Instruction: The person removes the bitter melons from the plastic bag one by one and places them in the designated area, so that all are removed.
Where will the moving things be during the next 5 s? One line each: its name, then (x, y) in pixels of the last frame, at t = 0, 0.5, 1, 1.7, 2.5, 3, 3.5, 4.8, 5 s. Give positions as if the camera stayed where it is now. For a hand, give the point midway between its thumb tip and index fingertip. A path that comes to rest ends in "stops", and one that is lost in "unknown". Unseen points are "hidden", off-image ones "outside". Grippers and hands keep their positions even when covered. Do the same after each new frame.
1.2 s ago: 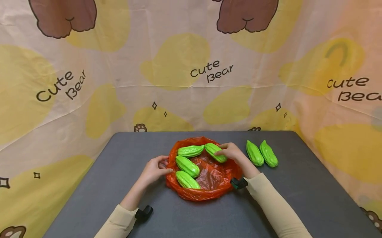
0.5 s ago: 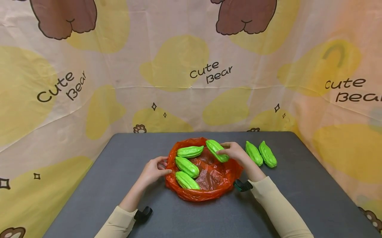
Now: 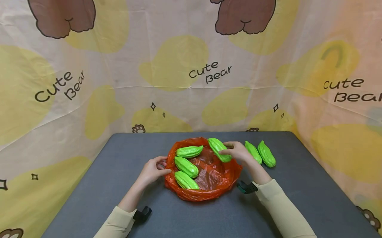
green bitter melon: (220, 150) (226, 149) (233, 147) (242, 147) (251, 146) (257, 146) (263, 146) (277, 147) (280, 148)
right hand: (219, 148) (225, 147) (232, 145) (241, 145) (251, 144) (257, 144) (263, 144) (278, 145) (281, 146)

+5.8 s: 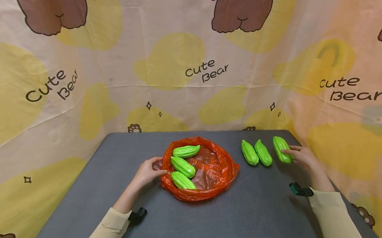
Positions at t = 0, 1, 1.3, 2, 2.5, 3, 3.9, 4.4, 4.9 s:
green bitter melon: (283, 150) (279, 154) stops
right hand: (284, 148) (280, 153) (278, 152) (277, 153) (278, 153) (281, 152) (276, 148) (267, 147) (254, 150)

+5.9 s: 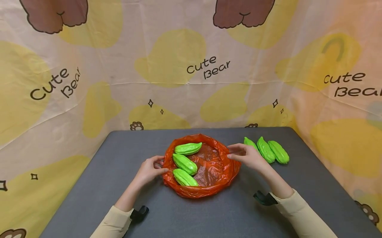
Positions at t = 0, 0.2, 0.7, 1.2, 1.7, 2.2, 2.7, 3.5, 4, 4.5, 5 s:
green bitter melon: (185, 178) (185, 178) (185, 178) (185, 178) (185, 178) (184, 178) (185, 178) (191, 176) (195, 173) (199, 171) (203, 168)
right hand: (226, 152) (220, 154) (207, 158) (196, 166) (187, 174) (186, 179) (184, 181) (191, 177) (194, 175) (199, 172) (203, 169)

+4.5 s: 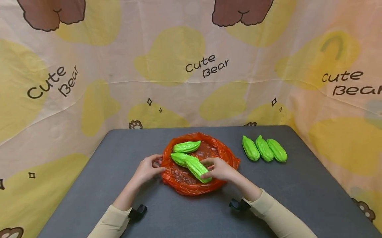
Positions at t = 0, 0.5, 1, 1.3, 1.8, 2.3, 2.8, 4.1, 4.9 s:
green bitter melon: (198, 169) (202, 167) (207, 165) (213, 164) (222, 163) (231, 163) (239, 166) (256, 173) (262, 177)
right hand: (198, 171) (202, 168) (207, 165) (213, 165) (223, 163) (231, 163) (240, 167) (258, 174) (264, 176)

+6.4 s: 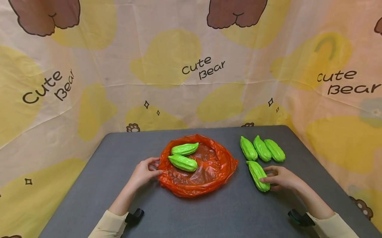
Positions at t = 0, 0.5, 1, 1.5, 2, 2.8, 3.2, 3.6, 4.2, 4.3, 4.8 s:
right hand: (260, 176) (260, 176) (260, 176) (260, 176) (261, 177) (261, 176) (263, 174) (266, 166) (258, 155) (255, 154) (238, 150)

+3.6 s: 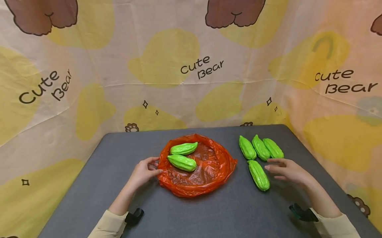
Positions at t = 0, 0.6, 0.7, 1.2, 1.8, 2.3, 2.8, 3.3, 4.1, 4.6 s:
right hand: (265, 165) (256, 154) (253, 153) (237, 150) (222, 145) (214, 143) (203, 142) (195, 144) (185, 151) (183, 156)

